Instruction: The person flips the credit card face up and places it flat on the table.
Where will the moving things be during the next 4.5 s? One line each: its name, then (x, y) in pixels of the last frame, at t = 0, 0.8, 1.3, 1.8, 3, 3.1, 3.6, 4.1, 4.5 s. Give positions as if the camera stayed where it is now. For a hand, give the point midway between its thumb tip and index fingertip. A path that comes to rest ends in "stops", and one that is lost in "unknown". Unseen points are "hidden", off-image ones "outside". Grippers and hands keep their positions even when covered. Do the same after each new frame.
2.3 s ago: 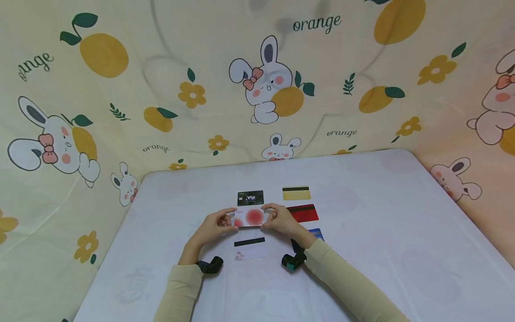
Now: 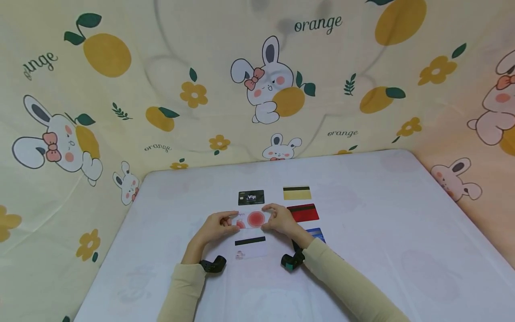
left hand: (244, 221) (243, 233) (246, 243) stops
right hand: (266, 219) (269, 230) (269, 241) stops

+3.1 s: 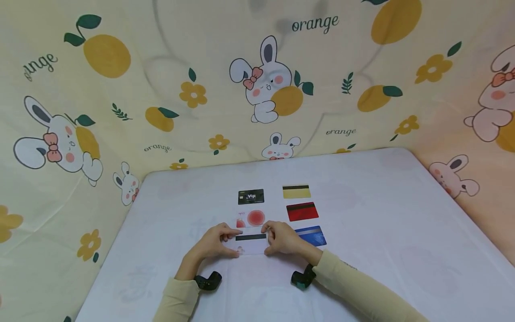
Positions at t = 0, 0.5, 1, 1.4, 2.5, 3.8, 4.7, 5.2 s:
pale pink patterned card: (252, 244) (252, 244) (251, 241) (251, 239) (253, 235) (252, 231) stops
left hand: (246, 243) (244, 245) (243, 243) (243, 242) (245, 239) (250, 233) (259, 232) (259, 230)
right hand: (267, 243) (267, 244) (267, 242) (267, 241) (268, 235) (265, 232) (263, 232) (261, 229)

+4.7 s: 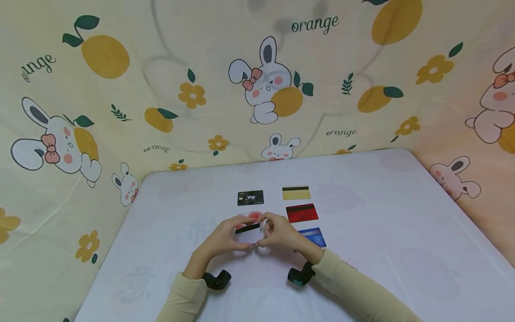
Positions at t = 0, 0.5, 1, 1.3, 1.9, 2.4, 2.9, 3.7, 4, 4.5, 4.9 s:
pale pink patterned card: (249, 233) (249, 231) (248, 229) (247, 229) (246, 225) (246, 222) (246, 223) (246, 223) stops
left hand: (258, 233) (258, 232) (256, 230) (256, 225) (252, 220) (250, 215) (249, 215) (248, 215) (246, 216) (244, 220) (242, 222)

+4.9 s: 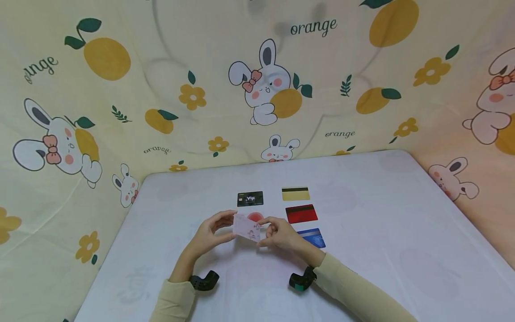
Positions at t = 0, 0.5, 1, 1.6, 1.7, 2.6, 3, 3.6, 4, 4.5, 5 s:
pale pink patterned card: (246, 227) (247, 229) (247, 230) (247, 235) (247, 236) (249, 242) (249, 244) (250, 246) (250, 247) (250, 247) (254, 248)
left hand: (241, 223) (240, 226) (240, 229) (240, 237) (239, 238) (240, 246) (241, 248) (240, 249) (240, 249) (240, 248) (249, 234)
right hand: (262, 234) (263, 233) (264, 233) (266, 237) (266, 237) (267, 244) (266, 246) (267, 247) (267, 247) (267, 247) (271, 238)

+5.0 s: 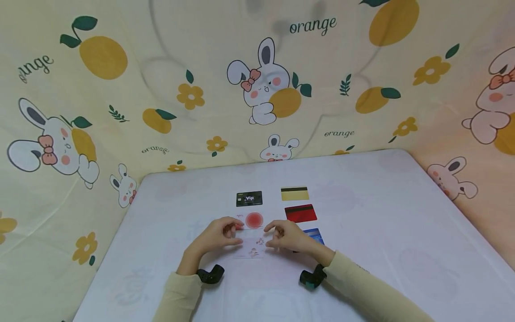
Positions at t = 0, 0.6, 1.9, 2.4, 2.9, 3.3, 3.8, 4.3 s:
left hand: (248, 235) (265, 218) (286, 196) (286, 195) (286, 195) stops
right hand: (270, 239) (292, 216) (311, 193) stops

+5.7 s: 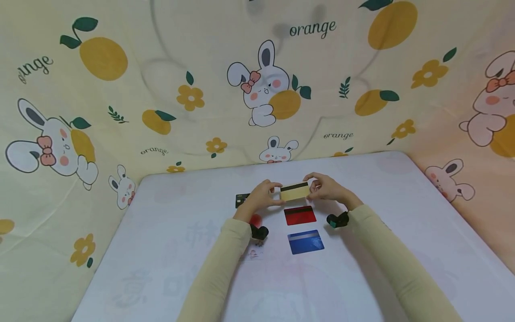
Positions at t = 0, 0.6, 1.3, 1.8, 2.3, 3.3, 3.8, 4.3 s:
left hand: (289, 195) (289, 197) (298, 191) (301, 190) (301, 189) (298, 183) (297, 180) (296, 178)
right hand: (309, 189) (309, 189) (306, 190) (304, 190) (304, 188) (301, 190) (299, 190) (295, 193)

